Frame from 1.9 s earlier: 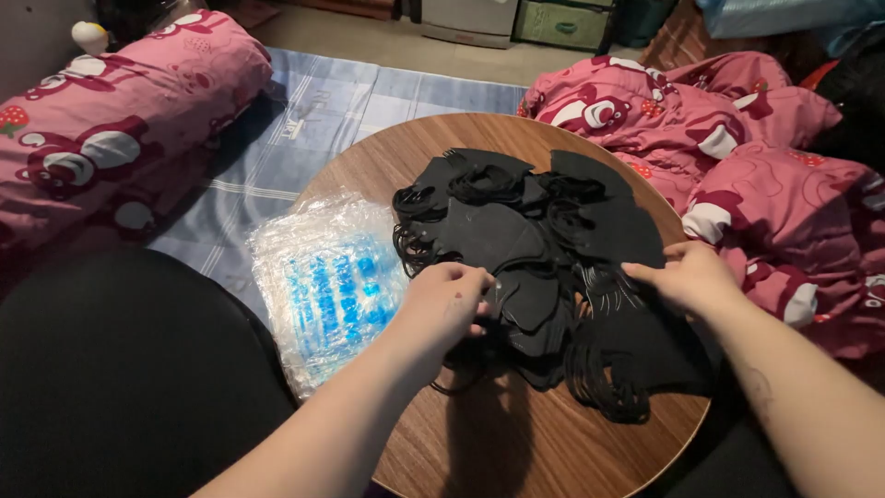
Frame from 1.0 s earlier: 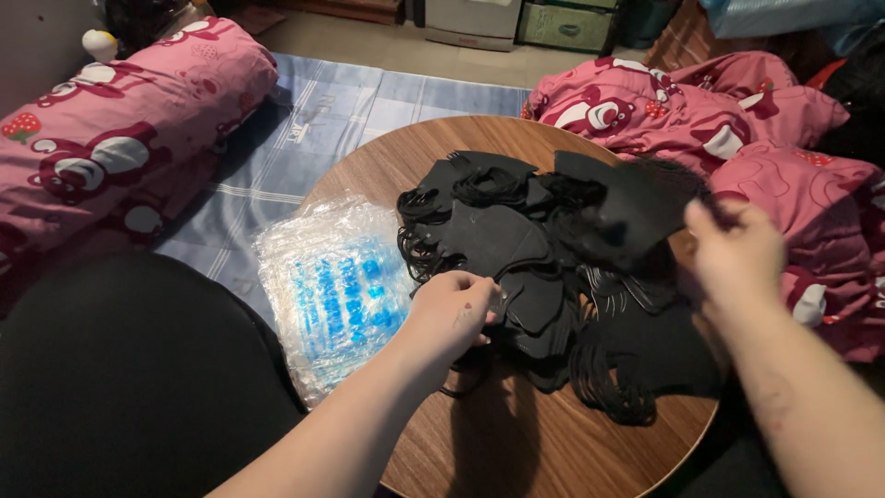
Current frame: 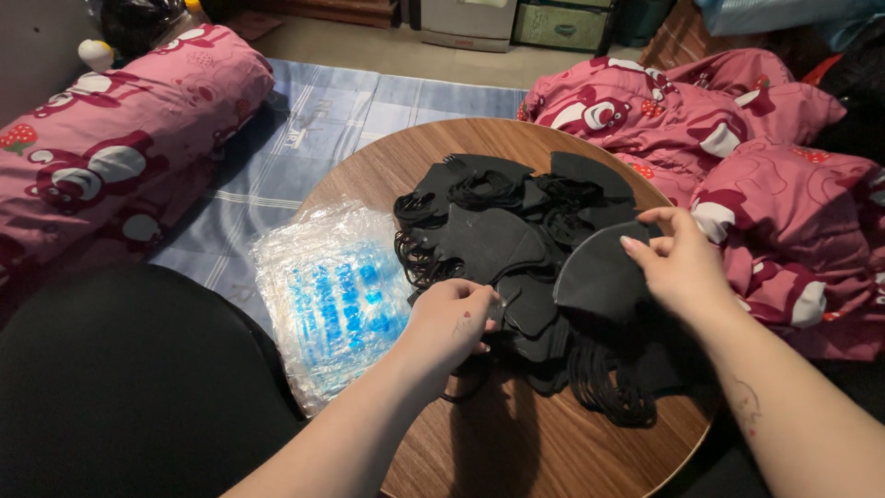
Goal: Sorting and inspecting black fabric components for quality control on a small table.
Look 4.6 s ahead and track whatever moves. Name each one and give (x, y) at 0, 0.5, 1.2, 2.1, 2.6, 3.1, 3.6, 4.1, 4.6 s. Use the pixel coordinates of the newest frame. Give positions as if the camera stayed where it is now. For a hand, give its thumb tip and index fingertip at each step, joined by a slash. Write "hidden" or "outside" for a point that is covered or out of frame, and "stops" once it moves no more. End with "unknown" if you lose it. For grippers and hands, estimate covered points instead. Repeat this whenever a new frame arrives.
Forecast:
stack of black face masks: (603, 274) (597, 278) (594, 284) (591, 290) (595, 286) (553, 298) (462, 259) (446, 246) (448, 245)
black face mask: hidden hidden hidden hidden hidden hidden (512, 241) (506, 237) (537, 267)
left hand: (487, 294)/(503, 305) (488, 295)/(504, 306) (491, 291)/(498, 306) (493, 292)/(499, 307) (488, 295)/(505, 308) (546, 272)/(532, 324) (444, 226)/(463, 258) (422, 216)/(444, 247) (422, 220)/(446, 251)
right hand: (626, 242)/(643, 225) (620, 244)/(642, 238) (621, 254)/(620, 236) (621, 254)/(622, 237) (620, 239)/(635, 238) (571, 237)/(575, 219) (532, 261)/(558, 239) (529, 251)/(543, 239) (572, 264)/(590, 244)

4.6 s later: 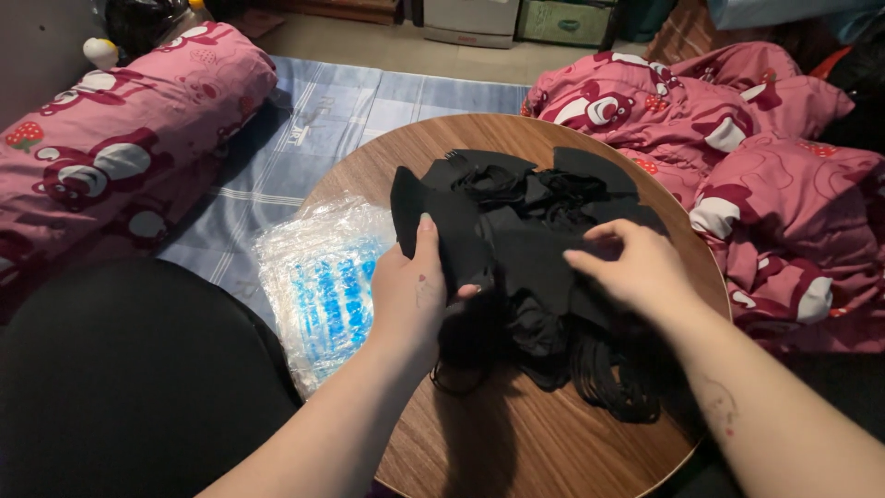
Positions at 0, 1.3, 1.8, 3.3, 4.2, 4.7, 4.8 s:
stack of black face masks: (449, 239) (455, 245) (455, 245) (482, 237) (535, 290) (526, 284) (499, 259)
black face mask: (539, 263) (537, 259) (537, 258) (565, 249) hidden hidden hidden
left hand: (423, 214)/(447, 246) (433, 222)/(452, 250) (432, 222)/(452, 250) (503, 234)/(518, 274) (542, 262)/(550, 298) (518, 257)/(523, 293) (491, 238)/(497, 272)
right hand: (574, 259)/(593, 239) (563, 277)/(571, 240) (563, 273)/(565, 233) (573, 193)/(585, 218) (536, 236)/(538, 206) (533, 250)/(541, 241) (538, 255)/(558, 259)

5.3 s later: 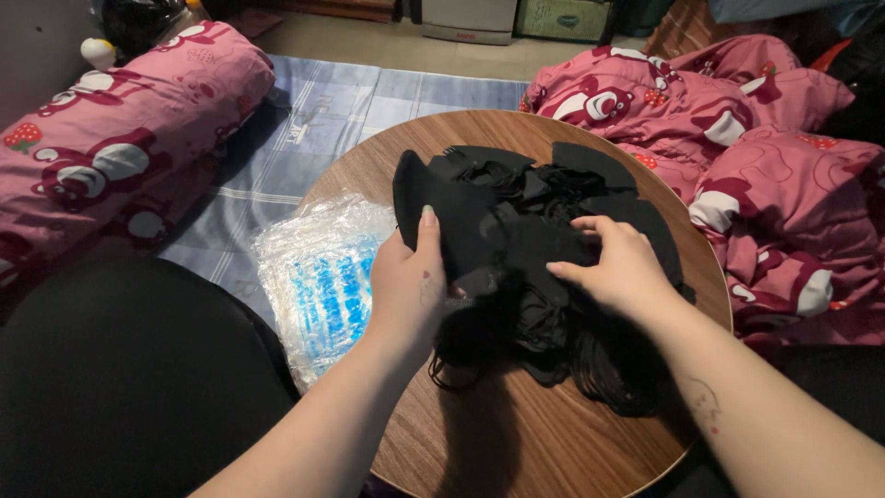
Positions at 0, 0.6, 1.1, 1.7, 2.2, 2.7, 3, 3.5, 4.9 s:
stack of black face masks: (454, 228) (458, 230) (452, 227) (478, 228) (523, 275) (527, 277) (534, 294) (527, 292) (456, 232)
black face mask: (546, 249) (541, 253) (589, 209) (540, 238) hidden hidden hidden hidden hidden
left hand: (424, 209)/(453, 242) (430, 209)/(456, 244) (426, 212)/(451, 241) (507, 227)/(515, 260) (536, 250)/(529, 275) (525, 252)/(523, 287) (532, 275)/(524, 301) (520, 251)/(518, 293) (430, 197)/(460, 240)
right hand: (557, 272)/(578, 227) (556, 273)/(565, 231) (629, 174)/(660, 186) (554, 206)/(565, 178) (535, 218)/(531, 196) (535, 222)/(547, 175) (514, 235)/(503, 205) (519, 246)/(513, 186) (627, 171)/(627, 168)

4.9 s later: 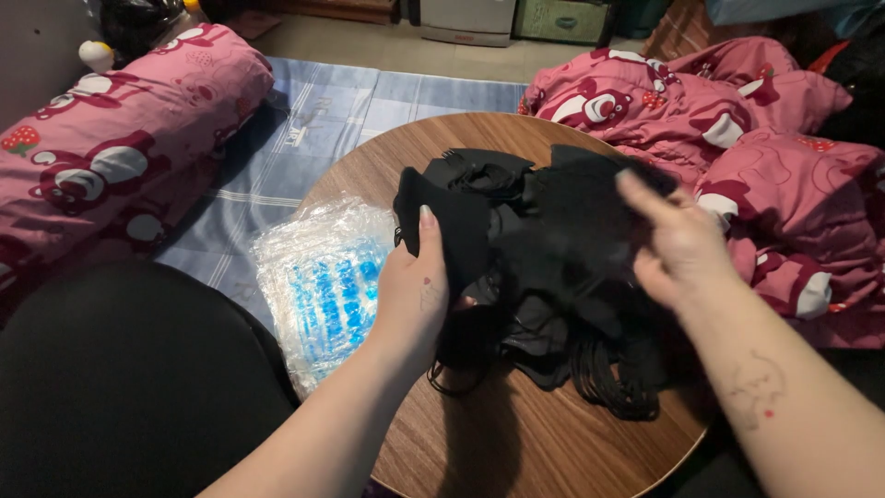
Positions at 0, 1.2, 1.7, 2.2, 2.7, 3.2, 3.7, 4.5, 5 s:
stack of black face masks: (454, 235) (523, 284) (525, 285) (534, 304) (523, 296) (488, 246) (461, 235) (463, 243) (468, 245)
black face mask: hidden hidden hidden hidden hidden hidden (537, 252) (544, 257) (578, 221)
left hand: (427, 200)/(458, 242) (535, 243)/(533, 282) (532, 246)/(538, 288) (526, 278)/(529, 312) (519, 251)/(530, 294) (460, 215)/(482, 259) (440, 204)/(465, 238) (457, 222)/(470, 252) (454, 259)/(464, 251)
right hand: (624, 174)/(624, 170) (526, 237)/(526, 206) (517, 236)/(522, 188) (501, 257)/(488, 230) (515, 263)/(509, 195) (558, 259)/(557, 230) (562, 295)/(578, 250) (550, 284)/(576, 253) (606, 187)/(618, 196)

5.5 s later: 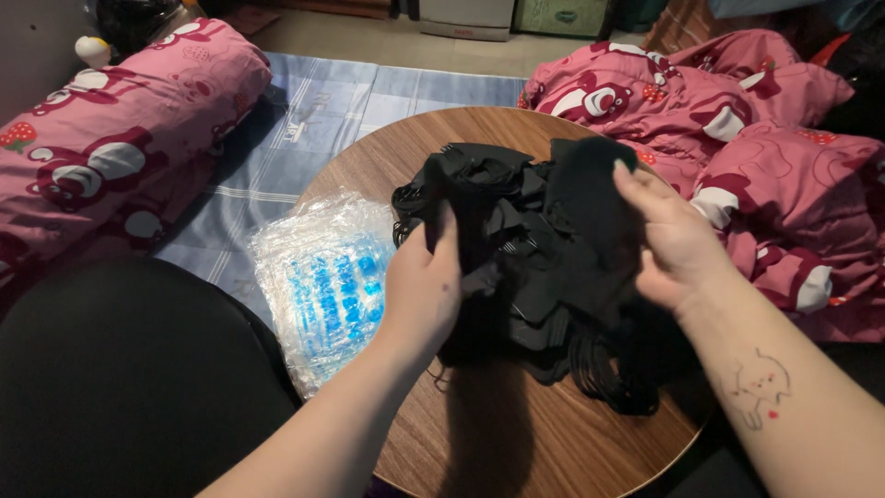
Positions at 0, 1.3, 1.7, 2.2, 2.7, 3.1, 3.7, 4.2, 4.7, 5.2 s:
stack of black face masks: (456, 228) (526, 283) (521, 284) (525, 300) (510, 268) (485, 248) (474, 242) (474, 240) (474, 238) (518, 274)
black face mask: hidden hidden hidden hidden hidden hidden (596, 276) (620, 212) (547, 228) (528, 260)
left hand: (441, 211)/(461, 227) (540, 243)/(550, 283) (527, 257)/(529, 292) (513, 273)/(510, 301) (507, 259)/(505, 297) (470, 209)/(491, 263) (459, 204)/(481, 256) (459, 214)/(490, 238) (479, 204)/(496, 254) (532, 225)/(528, 265)
right hand: (618, 163)/(607, 173) (532, 228)/(527, 207) (514, 236)/(509, 188) (500, 252)/(487, 223) (511, 270)/(513, 205) (569, 261)/(570, 231) (589, 282)/(629, 242) (648, 172)/(666, 177) (569, 197)/(585, 172) (531, 224)/(534, 194)

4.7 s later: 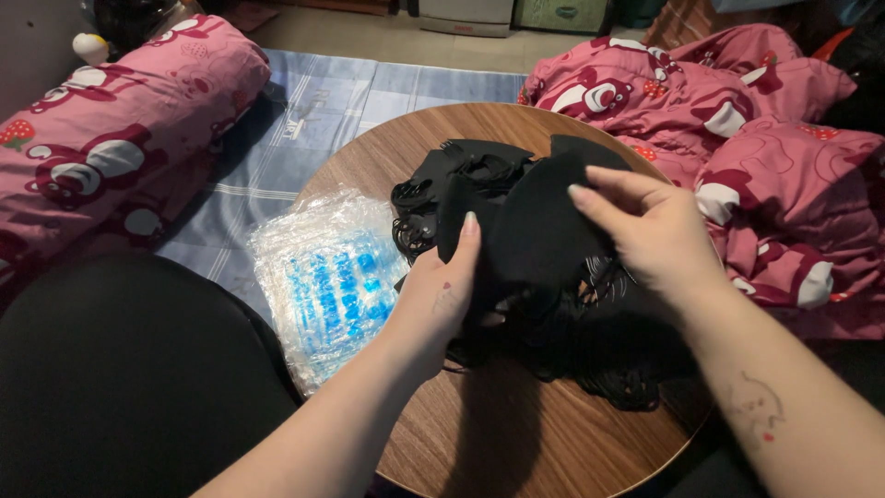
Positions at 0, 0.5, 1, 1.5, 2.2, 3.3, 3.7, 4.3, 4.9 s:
stack of black face masks: (473, 235) (518, 271) (522, 275) (523, 273) (515, 269) stops
black face mask: (546, 224) (527, 257) hidden hidden hidden hidden hidden hidden hidden
left hand: (478, 201)/(495, 251) (531, 221)/(527, 261) (537, 240)/(531, 272) (532, 241)/(527, 276) (512, 289)/(511, 289) (505, 287)/(503, 292) (499, 293)/(499, 293) (502, 287)/(500, 291) (501, 283)/(503, 299)
right hand: (569, 194)/(584, 168) (530, 220)/(533, 190) (522, 225)/(522, 196) (522, 223)/(523, 202) (492, 238)/(501, 214) (496, 244)/(496, 213) (492, 245)/(495, 218) (491, 238)/(497, 214) (492, 237)/(499, 218)

